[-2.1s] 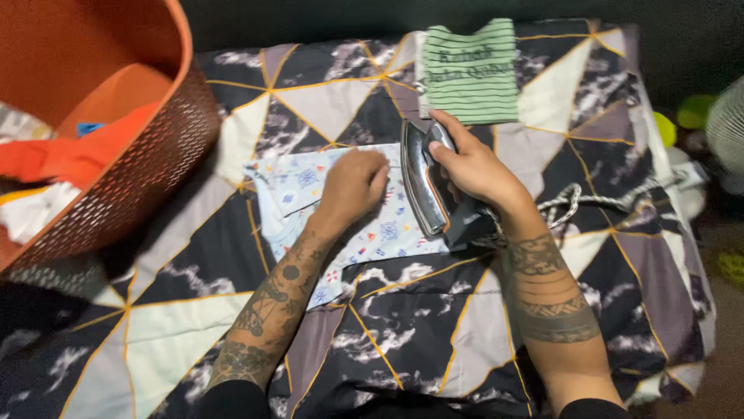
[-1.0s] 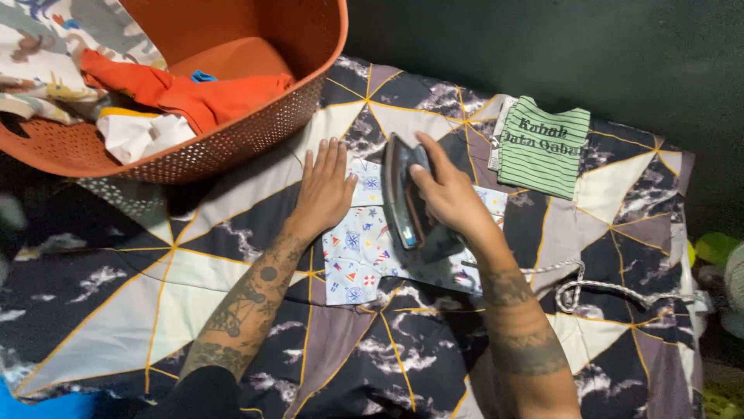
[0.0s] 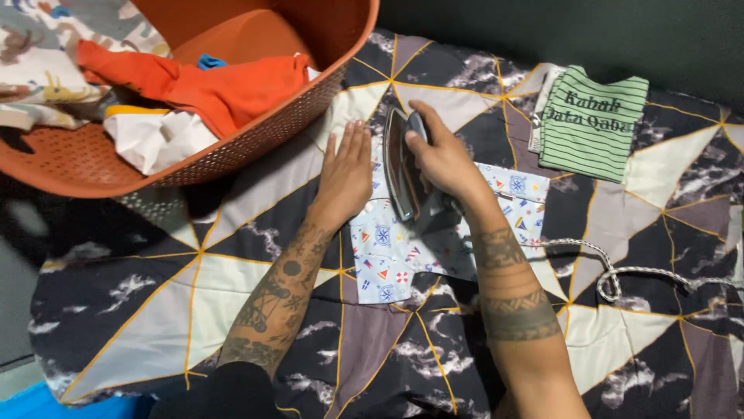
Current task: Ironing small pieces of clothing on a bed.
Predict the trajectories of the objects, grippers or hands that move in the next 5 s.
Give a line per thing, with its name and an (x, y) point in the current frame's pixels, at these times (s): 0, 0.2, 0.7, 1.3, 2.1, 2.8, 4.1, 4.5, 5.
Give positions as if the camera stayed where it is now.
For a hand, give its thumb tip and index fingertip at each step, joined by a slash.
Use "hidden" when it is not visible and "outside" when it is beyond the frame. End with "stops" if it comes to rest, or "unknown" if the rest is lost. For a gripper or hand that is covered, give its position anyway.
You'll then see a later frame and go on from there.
grey and chrome clothes iron: (414, 170) (408, 163) (540, 222) (539, 195) (531, 191) (528, 198) (530, 209) (530, 195) (536, 220)
left hand: (367, 162)/(364, 129) (368, 161)/(364, 129) (371, 160)/(364, 127) (469, 172)/(470, 136) (483, 171)/(482, 136) (489, 180)/(487, 144) (487, 182)/(485, 146) (489, 185)/(487, 149) (489, 184)/(491, 149)
right hand: (409, 137)/(410, 104) (404, 132)/(410, 95) (551, 180)/(569, 146) (555, 156)/(566, 128) (545, 149)/(555, 119) (544, 155)/(563, 128) (547, 180)/(559, 151) (549, 157)/(560, 132) (546, 190)/(555, 163)

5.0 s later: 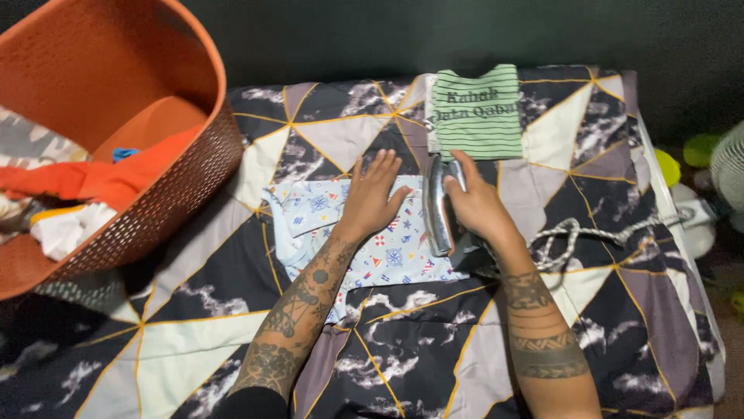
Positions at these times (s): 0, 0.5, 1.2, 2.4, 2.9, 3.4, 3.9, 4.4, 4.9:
grey and chrome clothes iron: (452, 211) (440, 201) (449, 199) (441, 202) (446, 209) (446, 189) (440, 202) (439, 205) (419, 216)
left hand: (405, 188)/(398, 157) (381, 206)/(397, 191) (397, 209)/(391, 173) (398, 205)/(388, 168) (397, 203)/(390, 169) (397, 204)/(388, 170) (392, 202)/(382, 168) (390, 206)/(379, 170) (293, 213)/(284, 183)
right hand: (448, 181)/(454, 153) (442, 166)/(449, 139) (447, 160)/(455, 134) (449, 161)/(456, 139) (452, 175)/(456, 140) (448, 146)/(448, 118) (445, 165)/(446, 138) (448, 166)/(449, 140) (422, 190)/(418, 151)

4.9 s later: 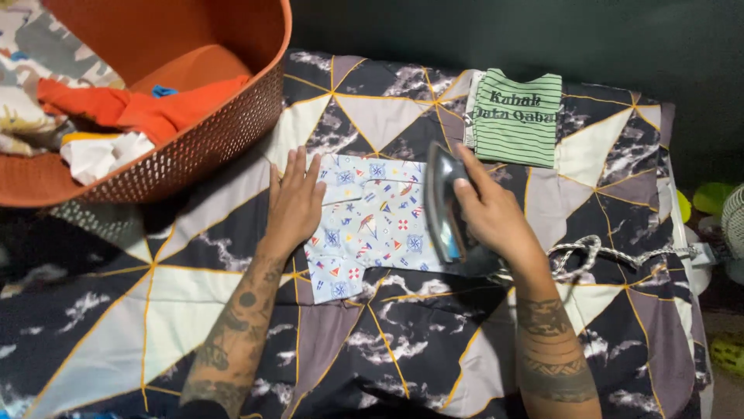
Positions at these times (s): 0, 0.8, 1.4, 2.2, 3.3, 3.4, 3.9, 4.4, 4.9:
grey and chrome clothes iron: (453, 207) (354, 189) (347, 176) (380, 191) (471, 211) (469, 206) (463, 211) (470, 200) (469, 209)
left hand: (324, 187)/(319, 155) (314, 182)/(308, 154) (313, 183)/(308, 153) (312, 181)/(309, 153) (432, 192)/(437, 169) stops
right hand: (461, 183)/(464, 144) (342, 158)/(338, 126) (336, 144)/(333, 118) (372, 153)/(374, 122) (480, 172)/(487, 146) (484, 172)/(490, 149) (481, 171)/(489, 149) (484, 156)/(488, 136) (479, 174)/(484, 153)

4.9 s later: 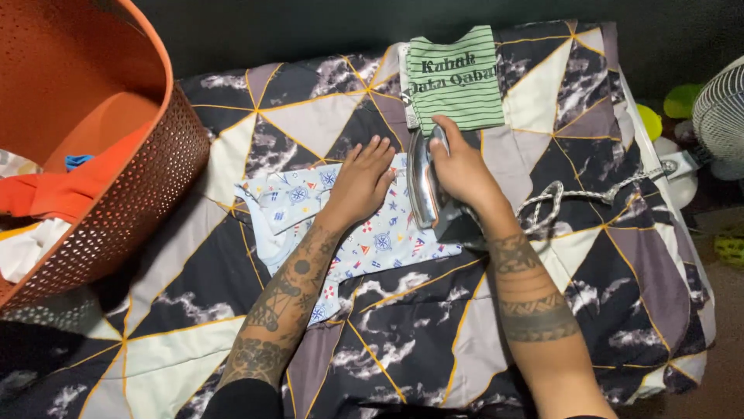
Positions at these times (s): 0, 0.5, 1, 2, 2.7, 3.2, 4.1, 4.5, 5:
grey and chrome clothes iron: (435, 184) (434, 183) (426, 174) (427, 178) (358, 205) (281, 197) (463, 190) (476, 192) (480, 185)
left hand: (392, 173)/(392, 149) (390, 173)/(387, 149) (383, 178)/(383, 154) (389, 182)/(378, 147) (259, 190)/(248, 163) (242, 182)/(232, 158) (244, 183)/(236, 157) (313, 255)/(308, 247) (292, 318)/(300, 275)
right hand: (435, 144)/(436, 119) (432, 144)/(433, 120) (427, 129)/(426, 106) (425, 132)/(427, 106) (343, 171)/(332, 140) (256, 168)/(247, 138) (468, 145)/(476, 115) (482, 144)/(500, 115) (389, 260)/(386, 240)

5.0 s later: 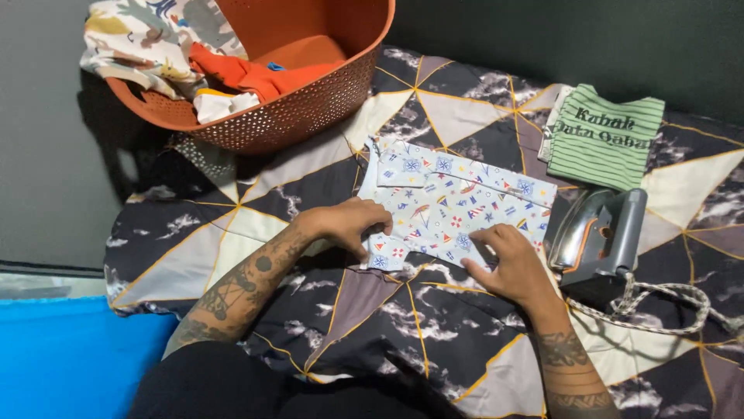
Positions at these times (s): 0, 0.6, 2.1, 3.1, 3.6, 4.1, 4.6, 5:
light blue nautical-print baby shirt: (451, 207) (458, 201) (451, 194) (444, 195) (450, 186) (437, 188) (442, 183) (442, 183)
left hand: (360, 262)/(385, 233) (378, 243)/(389, 230) (373, 201)/(377, 145) (361, 144)/(347, 139) (394, 131)/(381, 128) (378, 142)/(362, 139) (500, 221)/(509, 184) (513, 230)/(521, 189)
right hand: (468, 258)/(474, 239) (503, 250)/(506, 239) (448, 202)/(468, 171) (474, 195)/(502, 171) (476, 192)/(504, 170) (491, 191)/(525, 174) (545, 184)/(584, 155) (606, 220)/(646, 184)

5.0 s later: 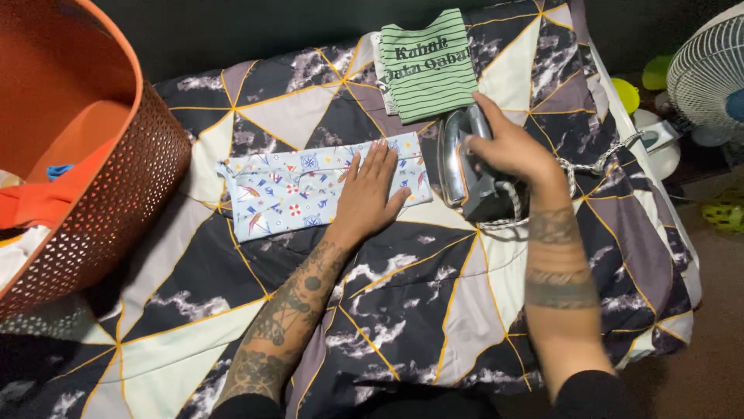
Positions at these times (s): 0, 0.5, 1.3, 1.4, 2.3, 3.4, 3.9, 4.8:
grey and chrome clothes iron: (474, 163) (416, 182) (405, 176) (405, 172) (401, 166) (422, 177) (407, 163) (411, 166)
left hand: (405, 190)/(391, 150) (362, 168)/(350, 142) (366, 171)/(349, 143) (367, 171)/(349, 143) (357, 187)/(344, 152) stops
right hand: (469, 140)/(480, 91) (419, 160)/(416, 111) (404, 147)/(404, 110) (397, 136)/(400, 97) (399, 132)/(401, 95) (417, 147)/(419, 108) (399, 131)/(402, 94) (402, 134)/(403, 98)

